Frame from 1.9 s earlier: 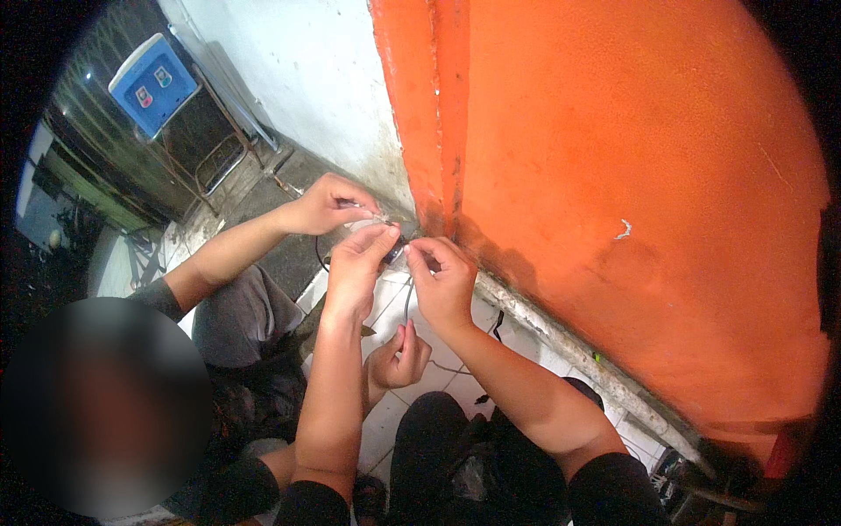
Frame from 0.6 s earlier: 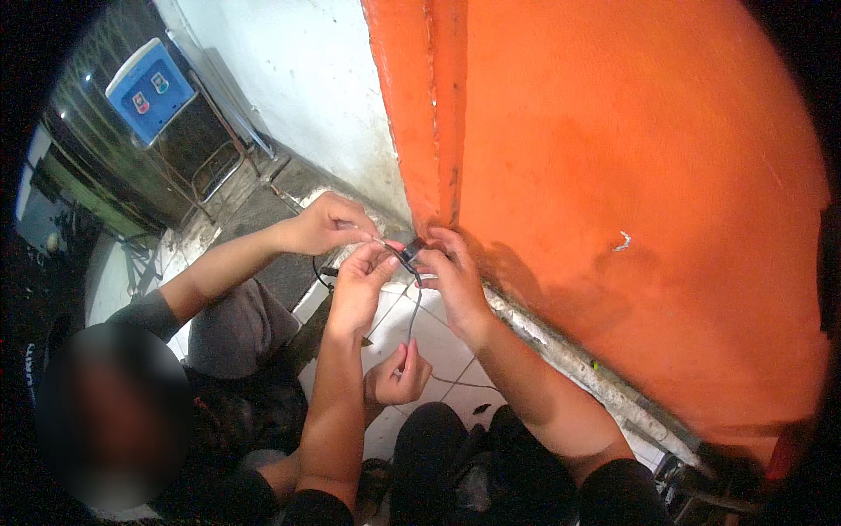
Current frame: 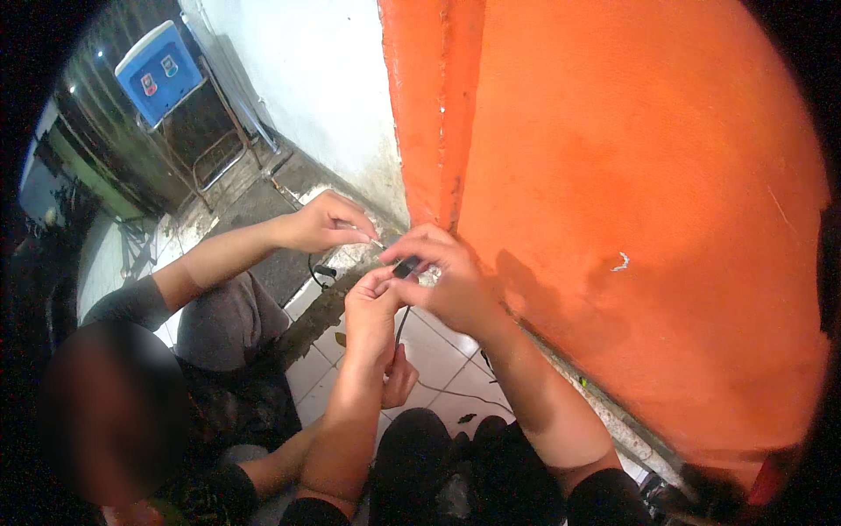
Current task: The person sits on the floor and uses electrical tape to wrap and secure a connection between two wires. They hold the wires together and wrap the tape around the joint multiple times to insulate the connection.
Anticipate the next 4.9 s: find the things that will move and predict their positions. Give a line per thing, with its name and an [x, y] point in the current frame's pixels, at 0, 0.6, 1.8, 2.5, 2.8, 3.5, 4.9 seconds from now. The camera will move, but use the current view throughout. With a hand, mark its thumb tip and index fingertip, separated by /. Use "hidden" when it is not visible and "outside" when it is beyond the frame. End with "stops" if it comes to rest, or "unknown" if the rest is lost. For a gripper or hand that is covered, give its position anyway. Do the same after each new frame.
roll of black electrical tape: [406, 267] [368, 276] hidden [424, 271] [398, 295] [368, 280] hidden
thin black spliced cable: [403, 316] [408, 288] [407, 289] [404, 301] [391, 259] [393, 265] [404, 288]
left hand: [405, 285]/[402, 265] [371, 274]/[368, 264] [392, 275]/[389, 267] [395, 278]/[387, 267] [395, 283]/[389, 269] [364, 285]/[374, 281] [397, 269]/[396, 263]
right hand: [398, 281]/[390, 254] [405, 273]/[405, 257] [402, 270]/[402, 254] [405, 279]/[411, 272] [404, 279]/[406, 280] [393, 280]/[394, 273] [406, 277]/[414, 281]

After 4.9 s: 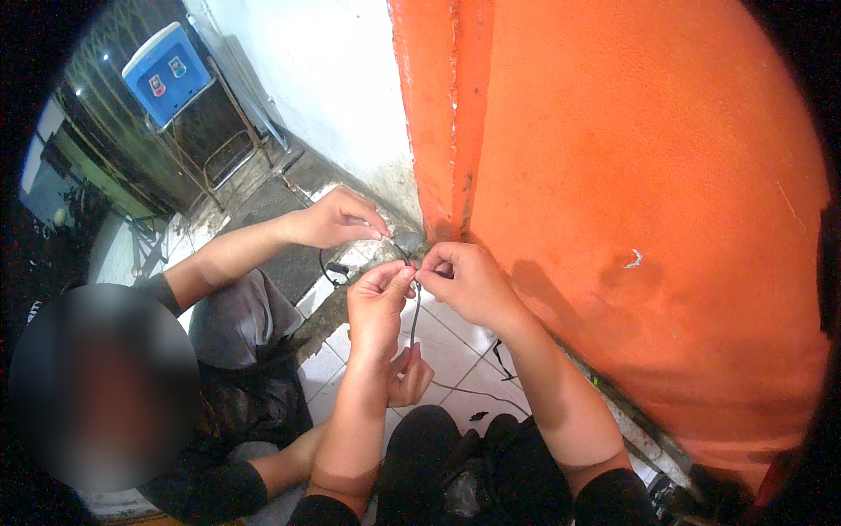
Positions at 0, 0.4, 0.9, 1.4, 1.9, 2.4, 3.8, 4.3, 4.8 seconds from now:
roll of black electrical tape: hidden [417, 317] [397, 311] [412, 302] [426, 294] [426, 291] [411, 296] [356, 268] hidden
thin black spliced cable: [418, 289] [411, 272] [418, 296] [414, 294] [413, 294] [405, 289] [405, 259] [405, 278] [408, 280]
left hand: [411, 269]/[410, 264] [402, 279]/[404, 275] [401, 275]/[401, 271] [404, 272]/[404, 263] [405, 265]/[406, 262] [402, 267]/[401, 262] [398, 283]/[395, 276] [372, 268]/[384, 273] [412, 280]/[410, 283]
right hand: [420, 278]/[428, 281] [408, 322]/[406, 305] [413, 283]/[414, 275] [411, 281]/[409, 270] [422, 272]/[422, 273] [422, 280]/[413, 279] [384, 297]/[394, 290] [396, 290]/[404, 291] [400, 287]/[399, 294]

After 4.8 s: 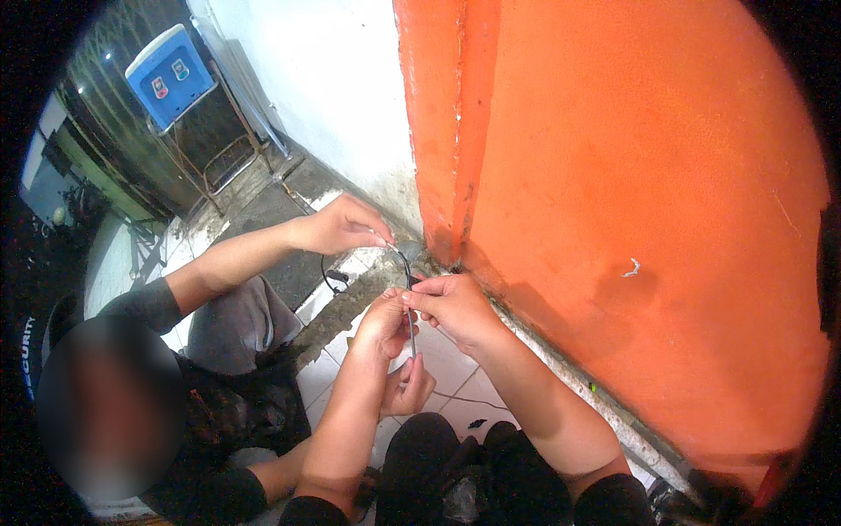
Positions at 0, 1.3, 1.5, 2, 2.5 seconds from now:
roll of black electrical tape: hidden [402, 315] [382, 322] [392, 330] [403, 337]
left hand: [413, 289]/[411, 292] [409, 306]/[409, 292] [391, 313]/[385, 289] [372, 293]/[381, 286] [400, 307]/[409, 299]
right hand: [402, 296]/[400, 303] [405, 320]/[403, 312] [389, 338]/[388, 315] [407, 305]/[407, 296] [415, 295]/[407, 297]

